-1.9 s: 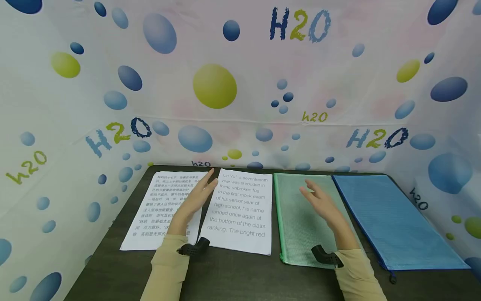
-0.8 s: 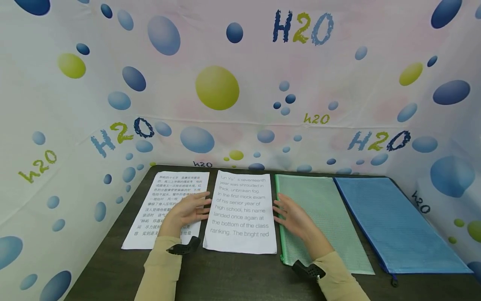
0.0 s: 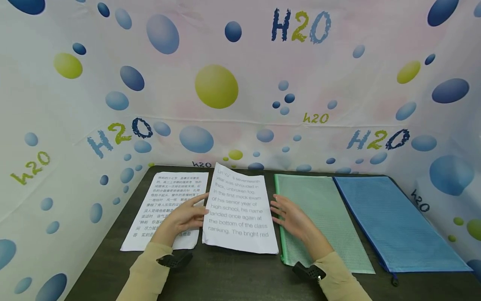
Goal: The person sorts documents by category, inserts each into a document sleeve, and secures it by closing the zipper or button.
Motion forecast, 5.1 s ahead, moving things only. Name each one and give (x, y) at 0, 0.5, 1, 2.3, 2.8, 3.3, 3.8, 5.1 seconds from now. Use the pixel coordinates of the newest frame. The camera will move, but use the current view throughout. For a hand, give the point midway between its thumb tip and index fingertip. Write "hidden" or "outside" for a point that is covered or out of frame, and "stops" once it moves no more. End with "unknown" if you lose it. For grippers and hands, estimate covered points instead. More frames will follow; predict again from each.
English-text paper stack: (240, 208) (229, 205) (226, 205) (233, 209) (238, 213) (238, 216) (242, 216) (255, 205)
left hand: (208, 203) (197, 202) (193, 202) (199, 204) (205, 207) (206, 210) (211, 208) (224, 200)
right hand: (275, 196) (276, 203) (279, 220) (289, 226) (293, 223) stops

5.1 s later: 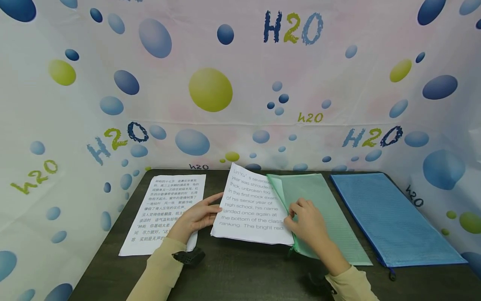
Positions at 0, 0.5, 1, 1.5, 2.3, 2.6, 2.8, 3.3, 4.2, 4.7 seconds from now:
English-text paper stack: (253, 206) (256, 210) (257, 207) (255, 206) (255, 205) (259, 206) (262, 207) (270, 208) (275, 207) (285, 208)
left hand: (222, 201) (227, 211) (223, 214) (221, 215) (223, 211) (227, 210) (232, 210) (244, 211) (246, 212) (258, 212)

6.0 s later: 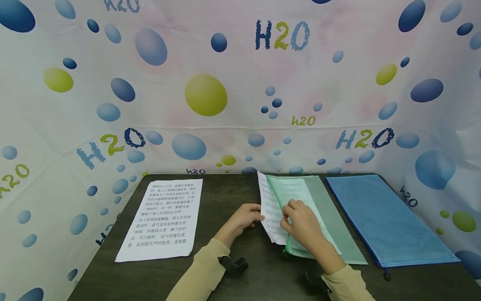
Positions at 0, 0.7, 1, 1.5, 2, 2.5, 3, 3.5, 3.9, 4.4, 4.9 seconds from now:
English-text paper stack: (293, 211) (300, 210) (305, 211) (309, 212) stops
left hand: (266, 214) (272, 215) (276, 215) (276, 218) (278, 214) (270, 215) (270, 227) (278, 236) (279, 242) stops
right hand: (287, 220) (284, 220) (283, 220) (281, 221) (283, 219) (281, 216) (282, 211) (282, 210) (282, 212) (282, 216) (295, 222)

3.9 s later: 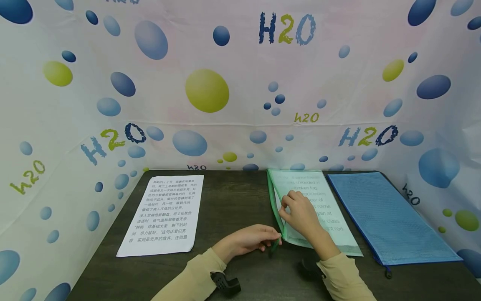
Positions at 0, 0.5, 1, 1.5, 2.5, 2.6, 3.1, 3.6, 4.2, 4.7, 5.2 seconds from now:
left hand: (281, 240) (278, 239) (280, 240) (281, 240) (278, 238) (278, 238) (278, 236) (277, 238) (277, 231) (276, 218) (278, 210)
right hand: (284, 209) (283, 214) (297, 220) (301, 246) (289, 246) stops

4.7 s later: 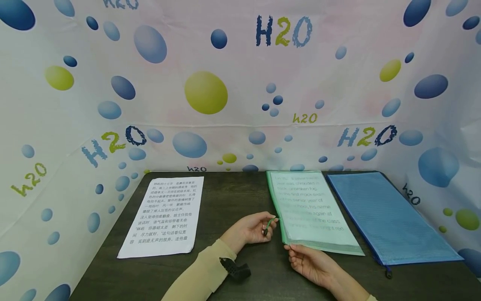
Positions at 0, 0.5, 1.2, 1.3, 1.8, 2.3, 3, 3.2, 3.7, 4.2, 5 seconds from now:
left hand: (276, 219) (277, 210) (277, 202) (277, 200) (275, 189) (271, 179) (266, 171) (265, 169) (262, 167) (265, 174) (263, 186)

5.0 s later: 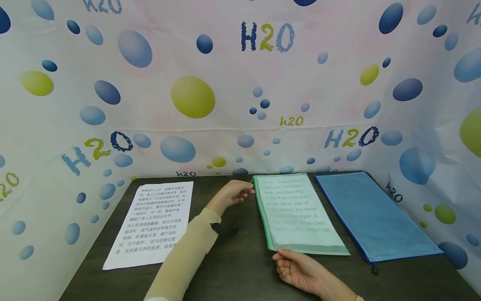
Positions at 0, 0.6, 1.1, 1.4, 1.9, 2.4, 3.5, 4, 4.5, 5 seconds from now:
Chinese-text paper stack: (153, 222) (153, 222) (153, 222) (153, 222) (153, 222) (154, 223) (164, 221) (180, 216) (196, 211) (228, 214)
left hand: (253, 188) (225, 202) (177, 201) (145, 201) (127, 215) (127, 227) (133, 227) unknown
right hand: (277, 255) (280, 253) (308, 224) (335, 203) (353, 202) (354, 227) (354, 225) (355, 224) (356, 220) (357, 219)

